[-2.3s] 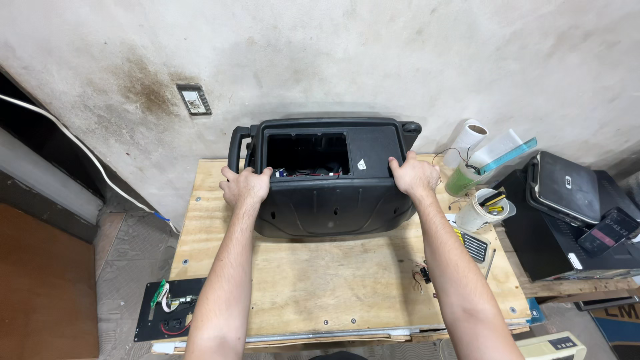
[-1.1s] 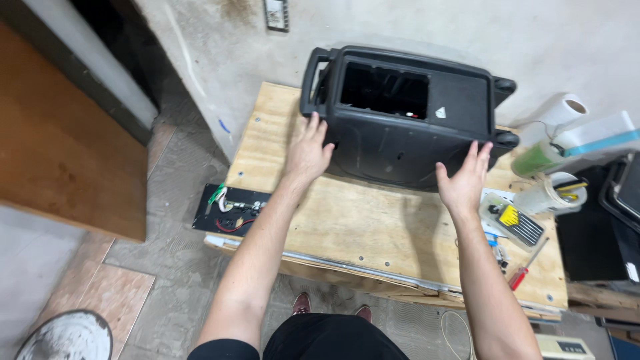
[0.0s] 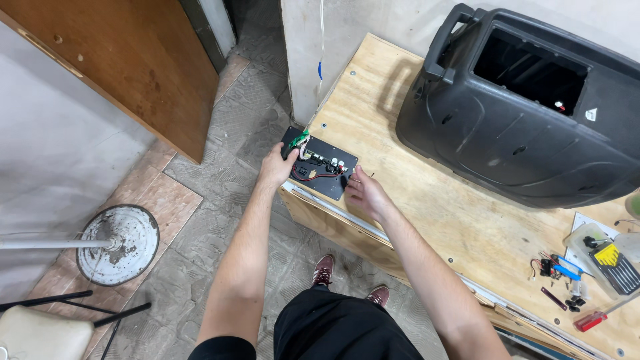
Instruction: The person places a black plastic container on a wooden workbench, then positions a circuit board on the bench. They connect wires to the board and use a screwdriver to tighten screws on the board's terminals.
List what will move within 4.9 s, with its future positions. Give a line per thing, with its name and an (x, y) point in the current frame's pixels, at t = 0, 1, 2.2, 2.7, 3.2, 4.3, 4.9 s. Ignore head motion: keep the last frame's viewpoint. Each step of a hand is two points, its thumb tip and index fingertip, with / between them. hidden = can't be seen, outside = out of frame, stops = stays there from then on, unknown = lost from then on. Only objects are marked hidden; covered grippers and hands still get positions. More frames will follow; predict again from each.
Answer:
black panel with circuit board: (319, 164) (433, 198) (462, 208) (455, 208) stops
blue battery pack: (568, 268) (568, 268) (568, 268) (568, 268) (565, 266) (561, 251) (527, 242)
left hand: (297, 149)/(282, 145) (403, 183)/(395, 179) (435, 207)/(433, 200) (459, 237)/(458, 228) (459, 235)/(457, 229) (519, 227)/(523, 223) (497, 233)/(502, 220)
right hand: (358, 163)/(353, 176) (483, 206)/(464, 212) (505, 244)/(496, 243) (560, 272)/(560, 265) (552, 270)/(553, 253) (534, 243)/(544, 228) (526, 237)/(531, 229)

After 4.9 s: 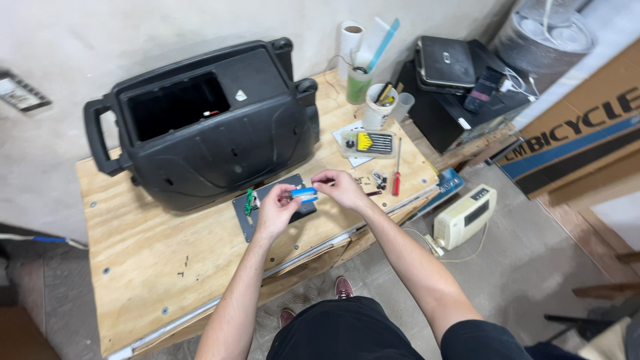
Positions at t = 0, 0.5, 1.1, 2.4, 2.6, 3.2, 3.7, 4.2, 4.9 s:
blue battery pack: (304, 195) (302, 204) (293, 202) (304, 197) (307, 198) (300, 202) (300, 201) (304, 194) (299, 188)
left hand: (300, 200)/(295, 188) (297, 211)/(293, 200) (289, 211)/(283, 200) (302, 204)/(300, 192) (300, 214)/(295, 194) (282, 206)/(285, 206) (294, 206)/(292, 201) (303, 226)/(296, 194) (292, 201)/(293, 188)
right hand: (312, 185)/(311, 177) (374, 168)/(377, 165) (370, 172)/(371, 166) (304, 206)/(302, 193) (309, 205)/(307, 193) (302, 209)/(299, 196) (299, 209)/(296, 196) (297, 204)/(298, 191) (298, 183)/(295, 179)

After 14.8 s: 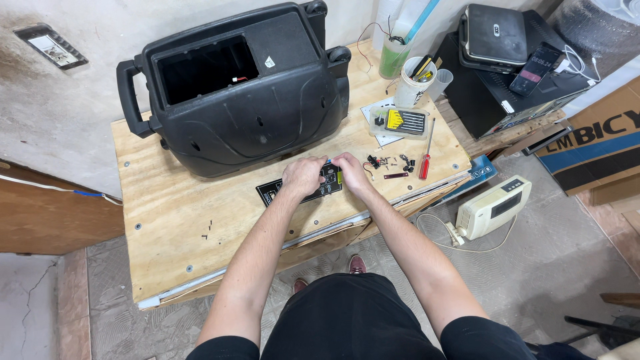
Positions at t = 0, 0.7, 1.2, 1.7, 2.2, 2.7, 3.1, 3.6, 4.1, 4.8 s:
blue battery pack: (328, 161) (328, 161) (324, 158) stops
left hand: (324, 179)/(326, 160) (324, 180)/(325, 162) (321, 177)/(322, 160) (313, 173)/(314, 154) stops
right hand: (332, 159)/(330, 161) (332, 159)/(330, 161) (332, 159)/(333, 159) (351, 164)/(349, 165) (322, 148)/(320, 155) (321, 146)/(323, 146) (319, 148)/(316, 149) stops

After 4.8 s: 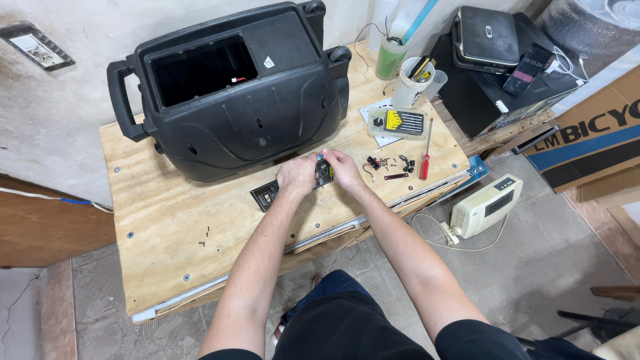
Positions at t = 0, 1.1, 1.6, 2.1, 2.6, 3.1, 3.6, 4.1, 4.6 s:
right hand: (322, 151)/(319, 153) (320, 150)/(317, 150) (320, 150)/(317, 150) (320, 150)/(317, 151) (321, 150)/(317, 151) (322, 149)/(318, 149) (335, 165)/(335, 164) (389, 169)/(390, 164) (388, 167)/(388, 168)

